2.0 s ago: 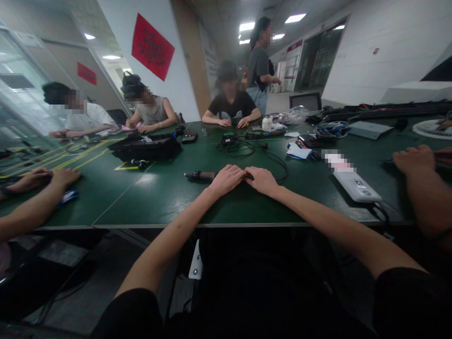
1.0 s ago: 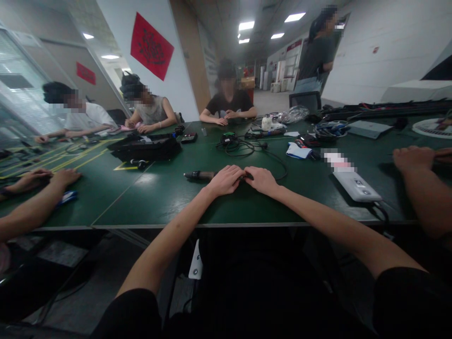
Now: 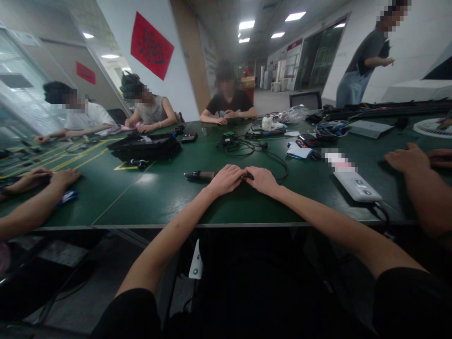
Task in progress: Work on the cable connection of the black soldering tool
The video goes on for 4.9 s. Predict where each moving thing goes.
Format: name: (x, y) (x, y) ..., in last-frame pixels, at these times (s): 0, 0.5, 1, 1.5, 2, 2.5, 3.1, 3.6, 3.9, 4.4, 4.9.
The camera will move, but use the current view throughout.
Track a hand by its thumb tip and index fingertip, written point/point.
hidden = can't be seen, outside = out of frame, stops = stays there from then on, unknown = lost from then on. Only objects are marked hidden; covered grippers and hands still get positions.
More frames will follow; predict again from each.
black corded soldering tool: (209, 176) (209, 176) (208, 176) (209, 176) (206, 176) (157, 182) (148, 184) (174, 180) (172, 179) (198, 176) (212, 175)
left hand: (239, 180)/(247, 174) (240, 179)/(248, 174) (240, 179)/(248, 174) (242, 179)/(246, 173) (240, 175)/(239, 174) (189, 168)/(188, 168) (188, 170)/(187, 170) (209, 169)/(207, 171) (206, 167)/(203, 172) (219, 172)/(218, 173) (240, 181)/(242, 175)
right hand: (246, 177)/(245, 175) (246, 177)/(246, 174) (246, 177)/(246, 174) (246, 178)/(246, 174) (245, 177)/(245, 174) (249, 173)/(247, 170) (249, 174)/(246, 171) (236, 185)/(236, 179) (229, 182)/(232, 180) (276, 177)/(278, 178) (267, 181)/(264, 179)

